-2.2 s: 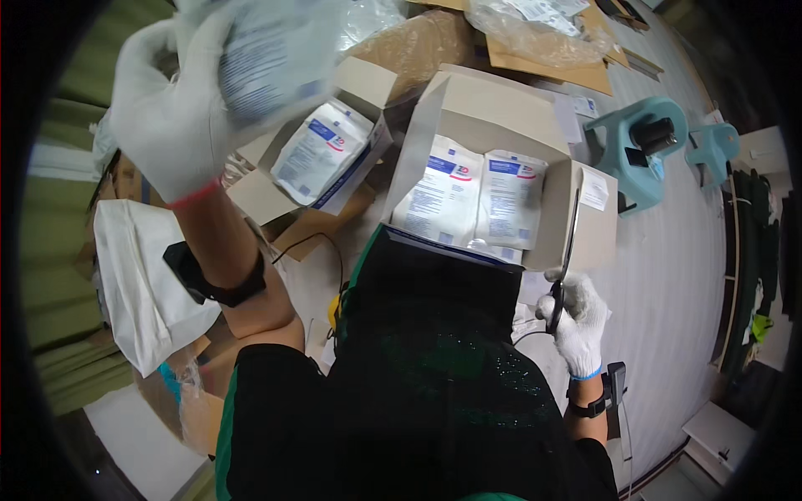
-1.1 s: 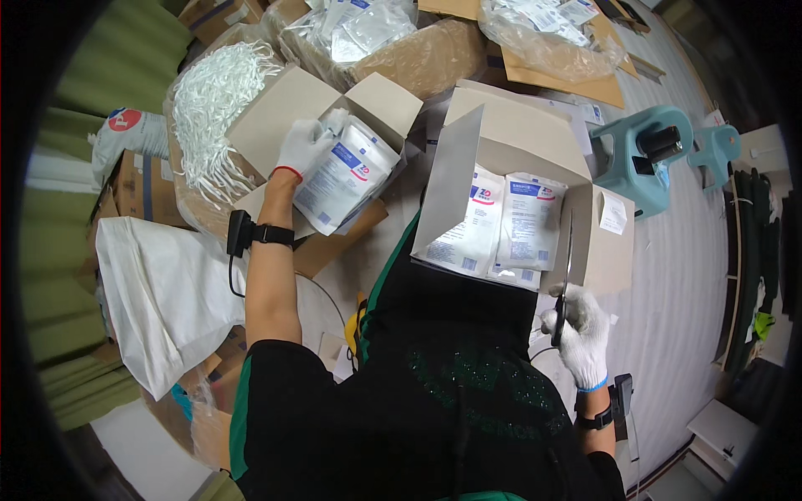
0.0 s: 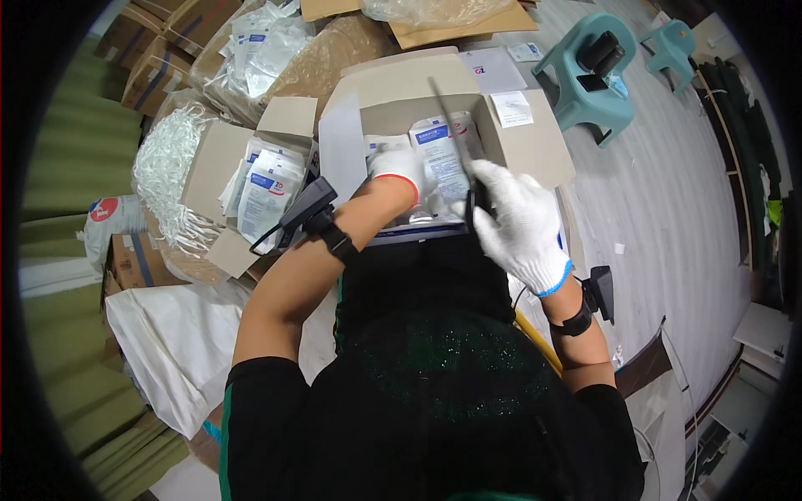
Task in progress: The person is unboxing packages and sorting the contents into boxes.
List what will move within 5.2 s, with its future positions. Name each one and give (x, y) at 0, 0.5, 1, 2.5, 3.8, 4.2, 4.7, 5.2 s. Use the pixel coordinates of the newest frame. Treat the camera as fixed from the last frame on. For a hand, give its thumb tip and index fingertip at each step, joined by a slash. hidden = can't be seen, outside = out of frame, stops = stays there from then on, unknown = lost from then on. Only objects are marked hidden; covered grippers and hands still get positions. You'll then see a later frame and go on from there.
black-handled scissors: (469, 173) (473, 192) (460, 209) (452, 198) (509, 163) (456, 197) (469, 187) (493, 170)
stack of white mask packets: (391, 175) (391, 192) (376, 183) (398, 196) (203, 132) (249, 187) (254, 186) (256, 186)
left hand: (429, 178)/(401, 150) (407, 178)/(382, 143) (382, 184)/(384, 158) (400, 214)/(387, 197) (206, 136)/(201, 127) (255, 193)/(252, 178) (261, 185)/(245, 176) (410, 110)/(413, 111)
right hand: (455, 204)/(471, 171) (477, 220)/(492, 213) (469, 235)/(481, 223) (430, 224)/(479, 236) (493, 216)/(492, 178) (454, 231)/(465, 200) (460, 214)/(465, 184) (470, 203)/(478, 178)

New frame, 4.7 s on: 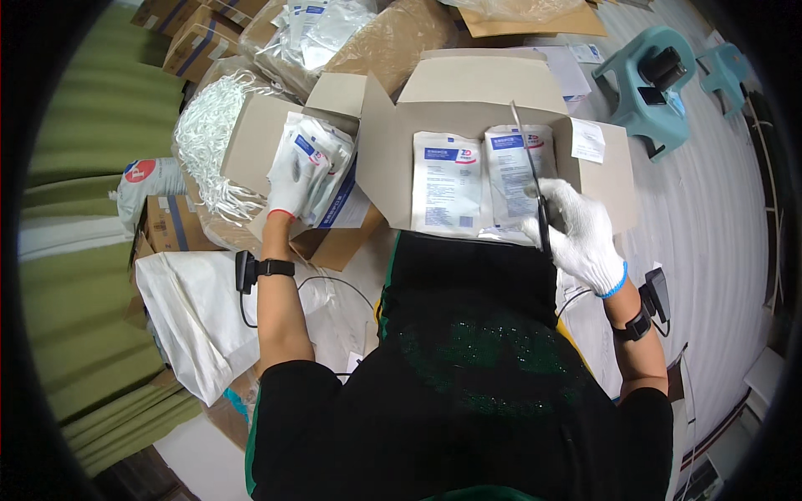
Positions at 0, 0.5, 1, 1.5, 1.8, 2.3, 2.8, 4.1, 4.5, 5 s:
black-handled scissors: (539, 194) (565, 181) (564, 182) (570, 178) (557, 178) (521, 136) (570, 199) (600, 231) (542, 175) (536, 176)
stack of white mask packets: (519, 175) (519, 175) (516, 173) (528, 155) (492, 157) (491, 163) (499, 164) (416, 130) (271, 156) (312, 149)
left hand: (312, 163)/(295, 152) (488, 107)/(487, 106) (514, 150)/(495, 153) (512, 162)/(513, 135) (475, 171)/(479, 149) (489, 181)/(482, 157) (472, 168)/(472, 162) (383, 116)/(385, 99) (254, 141)/(263, 142) (317, 147)/(319, 145)
right hand: (527, 221)/(535, 190) (539, 212)/(549, 186) (536, 213)/(546, 186) (545, 213)/(554, 185) (543, 204)/(559, 187) (514, 161)/(523, 147) (554, 231)/(560, 220) (590, 313)/(582, 256) (537, 217)/(537, 191) (525, 215)/(533, 190)

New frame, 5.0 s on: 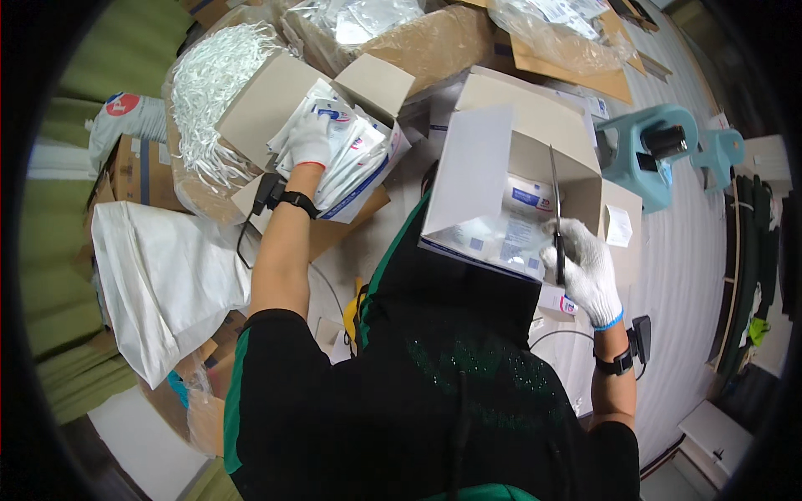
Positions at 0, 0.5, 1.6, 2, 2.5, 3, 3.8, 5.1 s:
black-handled scissors: (558, 219) (609, 225) (607, 232) (605, 232) (585, 280) (587, 264) (586, 243) (598, 251)
stack of white mask packets: (521, 225) (521, 225) (515, 215) (538, 214) (551, 180) (565, 189) (299, 123) (342, 135)
stack of white mask packets: (470, 233) (470, 233) (470, 233) (470, 233) (470, 233) (470, 233) (470, 233) (450, 192)
left hand: (320, 128)/(322, 125) (302, 50)/(310, 38) (529, 216)/(510, 201) (540, 235)/(527, 210) (539, 193)/(549, 164) (537, 206)/(558, 170) (281, 133)/(284, 115) (479, 193)/(460, 170)
right hand: (542, 252)/(550, 230) (583, 241)/(589, 221) (583, 247)/(588, 230) (582, 252)/(589, 232) (569, 311)/(573, 291) (567, 298)/(563, 276) (558, 286)/(560, 253) (574, 268)/(581, 247)

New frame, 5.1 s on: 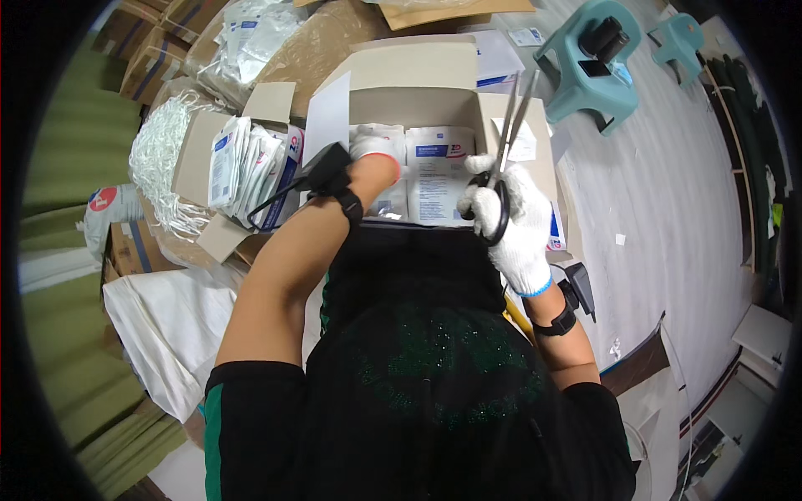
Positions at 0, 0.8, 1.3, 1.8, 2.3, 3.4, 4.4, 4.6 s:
black-handled scissors: (499, 167) (489, 171) (436, 157) (413, 156) (461, 194) (488, 151) (491, 178) (482, 181)
stack of white mask packets: (380, 169) (349, 163) (353, 152) (381, 135) (385, 170) (246, 148) (211, 163) (211, 163)
left hand: (402, 159)/(379, 145) (372, 149)/(361, 156) (357, 160)/(345, 160) (374, 164)/(363, 152) (371, 168)/(377, 148) (246, 145)/(223, 144) (407, 162)/(399, 146) (406, 179)/(384, 157)
right hand: (470, 195)/(477, 170) (457, 201)/(470, 175) (420, 192)/(428, 167) (392, 186)/(430, 197) (463, 226)/(464, 225) (463, 209)/(473, 182) (461, 221)/(463, 184) (454, 226)/(459, 191)

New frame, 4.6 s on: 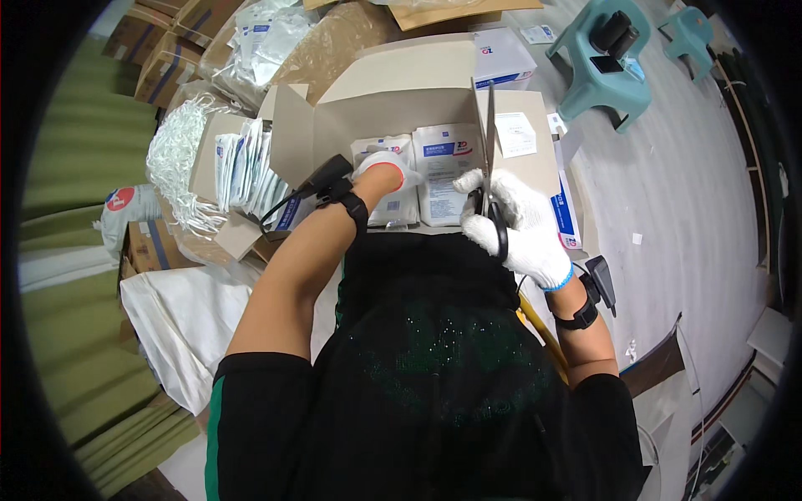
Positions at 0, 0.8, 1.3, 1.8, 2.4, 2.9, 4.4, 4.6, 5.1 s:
black-handled scissors: (486, 179) (489, 181) (454, 168) (427, 170) (441, 137) (469, 206) (395, 151) (398, 144) (415, 156)
open white cardboard box with label: (407, 160) (407, 160) (407, 160) (407, 160) (407, 160) (407, 160) (407, 160) (407, 160) (429, 129)
stack of white mask packets: (386, 182) (368, 169) (367, 158) (393, 123) (418, 108) (375, 161) (227, 165) stops
left hand: (417, 179)/(396, 158) (380, 164)/(367, 164) (371, 163)/(361, 163) (385, 161)/(379, 147) (402, 149)/(392, 133) (353, 158)/(364, 140) (406, 152)/(430, 147) (414, 147)/(429, 147) (420, 155)/(412, 162)
right hand: (459, 224)/(464, 189) (464, 222)/(470, 191) (437, 201)/(453, 195) (406, 197)/(451, 218) (412, 185)/(455, 183) (451, 243)/(467, 209) (404, 210)/(422, 185) (440, 223)/(433, 194) (603, 95)/(590, 106)

